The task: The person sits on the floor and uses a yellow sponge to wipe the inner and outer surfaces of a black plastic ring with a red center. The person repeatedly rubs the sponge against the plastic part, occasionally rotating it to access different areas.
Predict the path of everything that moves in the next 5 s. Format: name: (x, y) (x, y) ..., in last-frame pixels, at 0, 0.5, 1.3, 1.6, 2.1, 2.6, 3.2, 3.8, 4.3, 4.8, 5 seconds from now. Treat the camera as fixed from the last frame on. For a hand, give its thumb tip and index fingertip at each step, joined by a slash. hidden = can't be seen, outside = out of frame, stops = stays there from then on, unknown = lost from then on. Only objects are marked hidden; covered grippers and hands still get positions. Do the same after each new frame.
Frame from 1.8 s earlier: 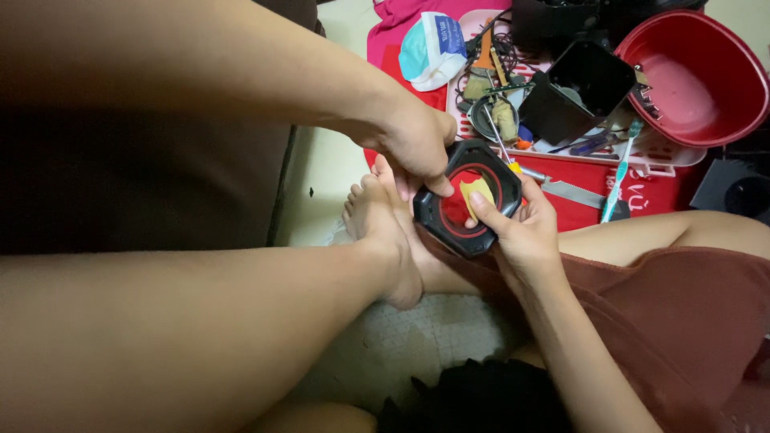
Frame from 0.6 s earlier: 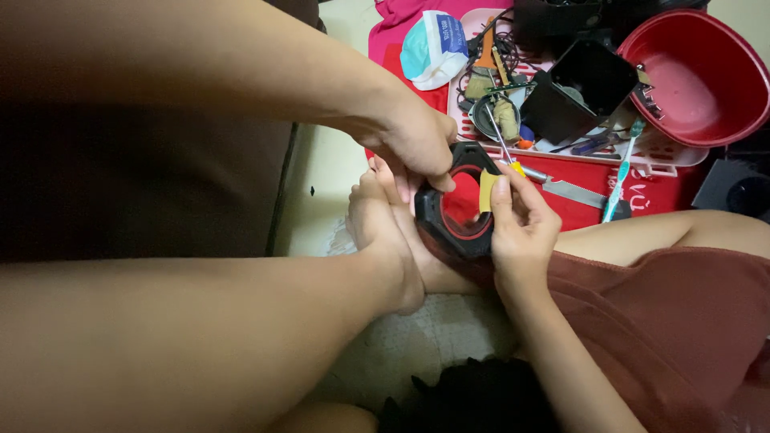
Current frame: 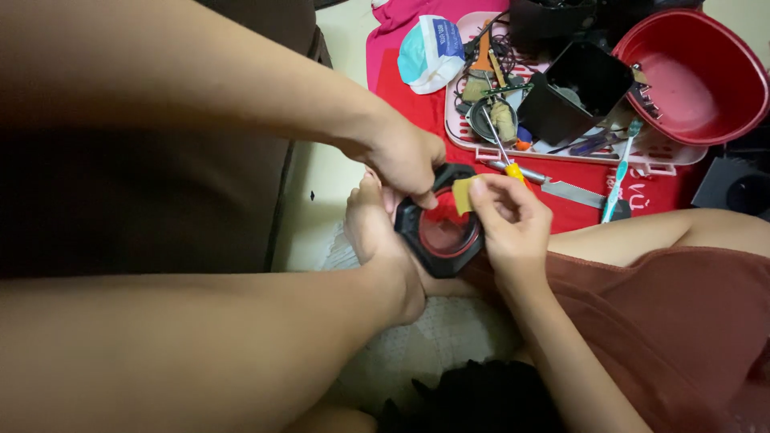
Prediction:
black plastic ring with red center: (443, 221) (433, 235) (462, 196) (467, 198) (474, 220) (459, 225) (447, 221) (442, 228) (450, 201) (516, 149) (543, 146)
yellow sponge: (464, 195) (438, 207) (504, 181) (495, 188) (472, 192) (441, 210) (451, 201) (463, 192) (515, 192) (537, 185) (547, 170)
left hand: (399, 176)/(412, 190) (398, 151)/(409, 162) (392, 168)/(410, 174) (388, 173)/(414, 176) (371, 175)/(403, 199) (374, 162)/(408, 180) (356, 173)/(399, 187) (365, 175)/(414, 186) (409, 199)/(428, 200) (482, 159)/(469, 150) (516, 165)/(507, 162)
right hand: (474, 184)/(479, 177) (436, 198)/(457, 189) (508, 177)/(515, 153) (495, 186)/(510, 159) (478, 191)/(495, 192) (434, 215)/(478, 167) (450, 200)/(460, 194) (469, 196)/(471, 179) (531, 194)/(529, 186) (535, 180)/(547, 178) (547, 167)/(558, 170)

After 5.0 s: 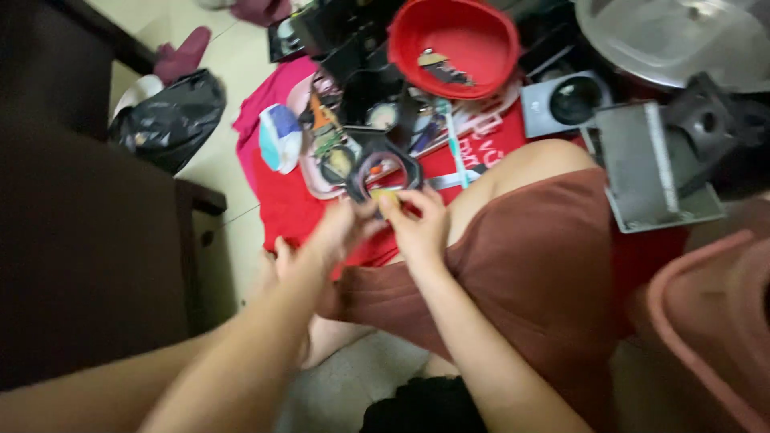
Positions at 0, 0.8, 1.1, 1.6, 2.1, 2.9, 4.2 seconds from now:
black plastic ring with red center: (384, 176) (435, 187) (447, 187) (431, 191) (412, 205) (359, 232) (359, 247)
yellow sponge: (385, 200) (426, 196) (446, 196) (432, 203) (438, 197) (362, 261) (374, 279)
left hand: (377, 198)/(377, 194) (416, 209)/(417, 220) (364, 273)/(352, 290) (339, 268)/(328, 268) (359, 224)/(365, 246) (332, 227)/(357, 229) (311, 231)/(344, 242)
right hand: (381, 199)/(396, 193) (422, 200)/(427, 190) (441, 199)/(450, 189) (432, 206)/(437, 194) (433, 196)/(437, 188) (364, 262)/(369, 244) (372, 286)/(378, 281)

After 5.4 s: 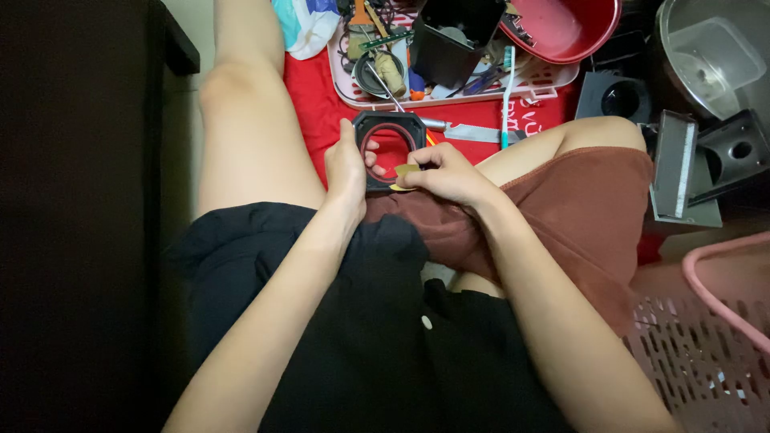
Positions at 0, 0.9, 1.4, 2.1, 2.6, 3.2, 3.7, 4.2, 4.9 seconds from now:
black plastic ring with red center: (389, 152) (391, 152) (391, 152) (394, 150) (392, 153) (406, 166) (414, 184) stops
yellow sponge: (405, 176) (408, 173) (413, 178) (409, 165) (414, 171) (463, 116) (426, 151) (429, 140) (424, 148)
left hand: (342, 121)/(374, 146) (344, 122)/(377, 147) (345, 122)/(378, 147) (348, 122)/(381, 146) (347, 125)/(381, 148) (364, 124)/(391, 155) (386, 135)/(400, 162) (395, 126)/(405, 154) (408, 143)/(408, 164)
right hand: (401, 183)/(409, 184) (402, 179)/(408, 179) (405, 184)/(412, 184) (399, 176)/(411, 176) (405, 176)/(412, 178) (444, 114)/(455, 124) (411, 155)/(425, 158) (417, 140)/(418, 133) (406, 159)/(411, 150)

